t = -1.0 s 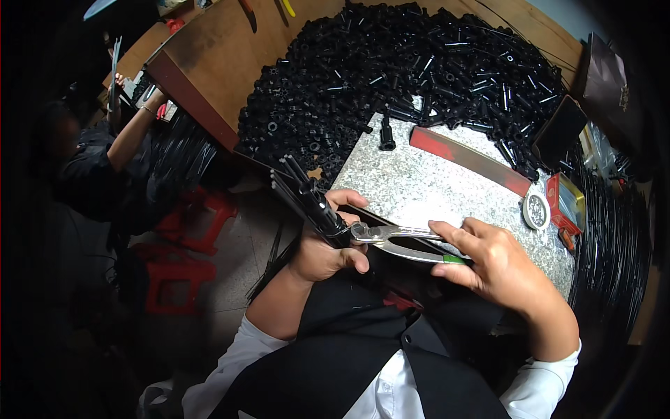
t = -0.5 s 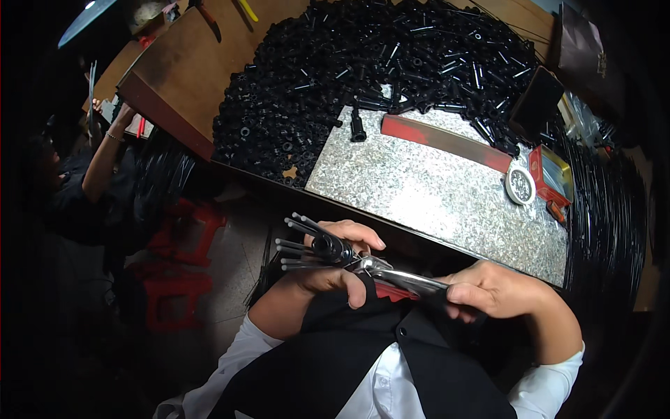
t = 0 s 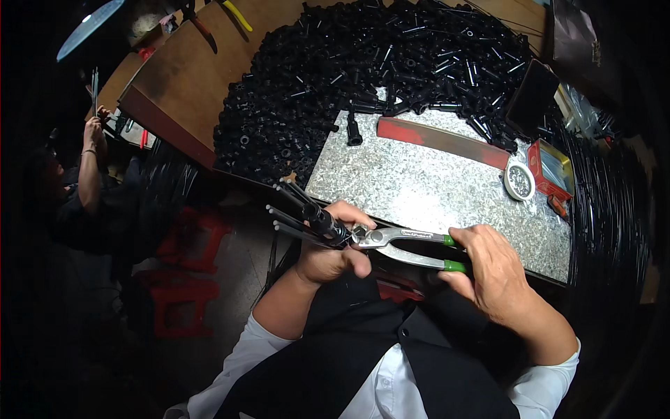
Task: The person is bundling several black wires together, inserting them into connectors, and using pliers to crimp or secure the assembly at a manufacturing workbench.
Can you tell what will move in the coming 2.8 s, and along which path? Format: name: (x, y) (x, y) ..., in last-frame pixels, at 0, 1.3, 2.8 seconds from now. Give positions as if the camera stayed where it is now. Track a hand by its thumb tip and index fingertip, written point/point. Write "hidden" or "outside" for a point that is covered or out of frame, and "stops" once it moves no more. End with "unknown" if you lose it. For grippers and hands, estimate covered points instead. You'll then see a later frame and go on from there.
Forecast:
green-handled metal pliers: (408, 246) (415, 241) (425, 261)
bundle of black wires with connector: (319, 221) (333, 207) (344, 214)
left hand: (357, 279)/(366, 223) (373, 268)/(367, 194) (386, 277)/(364, 224)
right hand: (444, 274)/(459, 243) (448, 274)/(453, 232) (455, 287)/(456, 241)

